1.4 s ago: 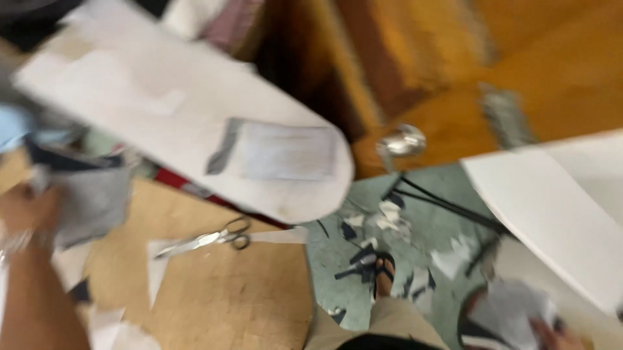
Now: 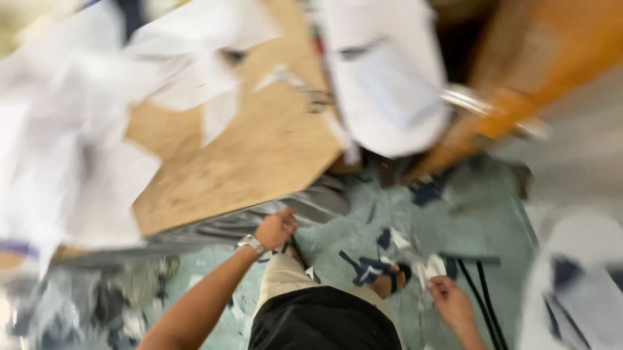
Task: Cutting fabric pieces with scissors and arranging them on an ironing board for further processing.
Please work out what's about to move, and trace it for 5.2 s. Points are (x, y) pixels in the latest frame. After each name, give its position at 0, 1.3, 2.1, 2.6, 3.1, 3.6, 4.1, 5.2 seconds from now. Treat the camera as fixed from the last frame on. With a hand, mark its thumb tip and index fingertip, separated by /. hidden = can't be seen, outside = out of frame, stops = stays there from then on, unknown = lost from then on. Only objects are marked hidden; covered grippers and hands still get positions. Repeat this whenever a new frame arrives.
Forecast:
large white interfacing sheet: (68, 136) (68, 136) (74, 150) (95, 158) (74, 165) (89, 171) (89, 156) outside
long white interfacing offcut: hidden hidden hidden hidden (230, 172) (230, 172) (230, 172) (236, 156)
wide white interfacing offcut: (204, 27) outside hidden hidden hidden hidden hidden hidden
left hand: (293, 225)/(297, 212) (208, 208)/(198, 195) (113, 201)/(93, 203) (139, 164)/(117, 154) (120, 215)/(84, 211) (132, 138)/(108, 134) (103, 126)/(93, 122) (85, 158)/(90, 152)
right hand: (428, 283)/(430, 283) outside (223, 26)/(224, 20) (204, 128)/(201, 114) (175, 122)/(176, 101) (166, 131)/(155, 120) (143, 212)/(149, 212) (250, 146)/(253, 139)

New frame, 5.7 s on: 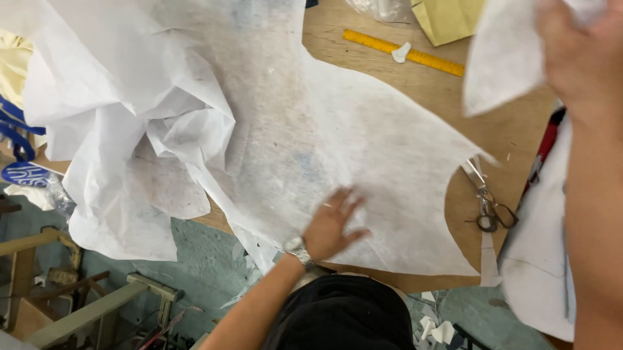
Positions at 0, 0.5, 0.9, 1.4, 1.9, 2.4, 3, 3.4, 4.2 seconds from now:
large white interfacing sheet: (258, 146) (254, 157) (238, 154) (226, 161) (250, 149) (248, 150) (247, 153) (235, 141) (243, 125)
long white interfacing offcut: (506, 53) (407, 55) (343, 56) stops
small triangular white scrap: (339, 217) (339, 217) (339, 217) (339, 217) (339, 217) (370, 241) (431, 280) hidden hidden
left hand: (368, 236)/(363, 200) (215, 211)/(209, 203) (196, 166)/(205, 176) (177, 221)/(161, 213) (235, 153)/(229, 136) (364, 240)/(374, 218) (367, 285)/(367, 248) (261, 204)/(253, 181) (283, 121)/(275, 92)

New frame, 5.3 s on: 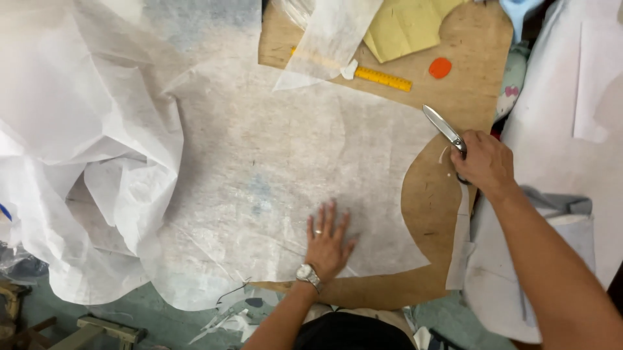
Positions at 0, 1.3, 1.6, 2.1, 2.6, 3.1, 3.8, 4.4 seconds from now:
navy denim fabric piece: hidden outside outside outside outside outside outside (206, 9)
long white interfacing offcut: (326, 39) (326, 39) (326, 39) (326, 39) (326, 39) (326, 39) outside outside
yellow paper pattern pieces: (409, 27) outside outside outside outside outside outside outside
left hand: (357, 238)/(348, 208) outside (306, 3)/outside (258, 1)/outside outside outside outside outside
right hand: (455, 149)/(467, 146) (411, 73)/(430, 54) (419, 153)/(431, 137) (391, 183)/(418, 161) (390, 179)/(414, 156) (390, 175)/(412, 150) (393, 180)/(416, 160) (401, 164)/(416, 150)

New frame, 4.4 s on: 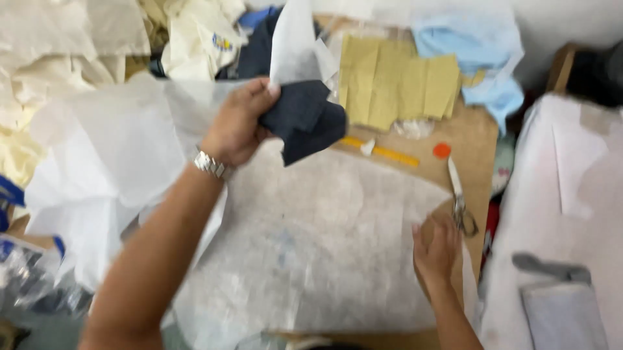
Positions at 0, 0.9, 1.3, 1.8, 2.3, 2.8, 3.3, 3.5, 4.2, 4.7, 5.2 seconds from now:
large white interfacing sheet: (243, 224) (243, 224) (243, 224) (246, 234) (245, 220) (258, 193) (256, 189) (257, 197) (255, 202) (268, 191) (263, 204)
navy denim fabric piece: (305, 119) (345, 292) (350, 290) (473, 338) outside (448, 271) (393, 272) (402, 294) (422, 320) (419, 301) (431, 302)
long white interfacing offcut: (295, 44) (347, 209) (345, 157) stops
left hand: (279, 86)/(280, 95) (321, 192)/(319, 187) (339, 297)/(334, 277) (240, 343)/(233, 306) (159, 284)/(171, 270) (267, 156)/(274, 152) (307, 92)/(303, 72) (279, 181)/(275, 155) (257, 143)/(255, 141) (312, 217)/(314, 191) (309, 222)/(307, 194)
right hand: (416, 228)/(430, 217) (364, 312)/(373, 312) (370, 294)/(379, 294) (419, 335)/(427, 317) (436, 339)/(434, 337) (454, 251)/(466, 242) (347, 273)/(365, 247) (365, 292)/(382, 269) (375, 316)/(390, 288) (425, 279)/(448, 274) (438, 277)/(452, 286)

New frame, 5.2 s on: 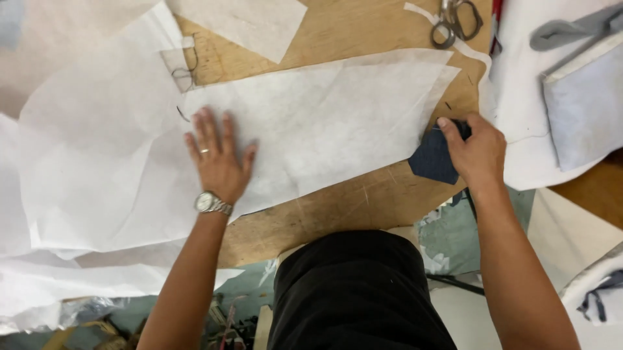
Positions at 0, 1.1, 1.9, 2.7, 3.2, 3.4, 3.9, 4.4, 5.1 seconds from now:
navy denim fabric piece: (436, 154) (433, 188) (386, 178) (342, 152) (349, 131) (350, 135) stops
left hand: (256, 145)/(227, 113) (345, 175)/(334, 138) (336, 161)/(358, 151) (335, 114)/(326, 94) (318, 96)/(313, 82) (296, 145)/(291, 145) (303, 158)/(297, 160) (304, 154)/(289, 149) (301, 148)/(296, 157)
right hand: (438, 121)/(455, 120) (414, 171)/(421, 167) (445, 193)/(468, 164) (379, 190)/(385, 184) (381, 176)/(383, 179) (406, 148)/(410, 148) (405, 139)/(424, 122) (410, 135)/(425, 113) (405, 130)/(419, 117)

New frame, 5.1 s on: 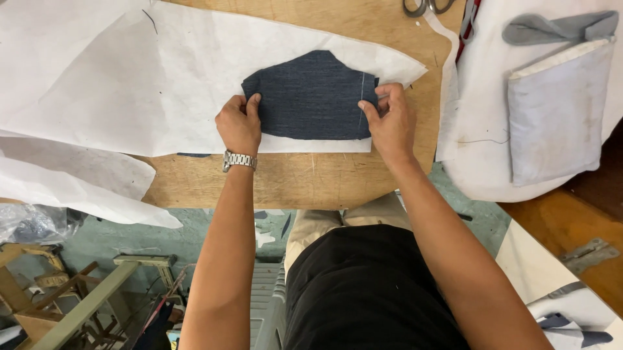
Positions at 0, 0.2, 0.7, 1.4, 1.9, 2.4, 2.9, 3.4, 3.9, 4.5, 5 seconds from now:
metal tailor's scissors: (425, 6) (425, 6) hidden hidden hidden hidden hidden hidden hidden (344, 178) (349, 169)
left hand: (257, 96)/(251, 105) (257, 97)/(249, 103) (342, 115)/(330, 80) (358, 120)/(364, 86) (293, 97)/(266, 69) (260, 92)/(236, 77) (259, 90)/(233, 74) (358, 118)/(352, 82) (259, 93)/(246, 70) (265, 103)/(247, 81) (267, 110)/(246, 85)
right hand: (364, 102)/(380, 92) (357, 109)/(375, 94) (348, 109)/(373, 98) (363, 108)/(383, 87) (392, 103)/(401, 97) (361, 93)/(372, 79) (362, 96)/(378, 78) unknown

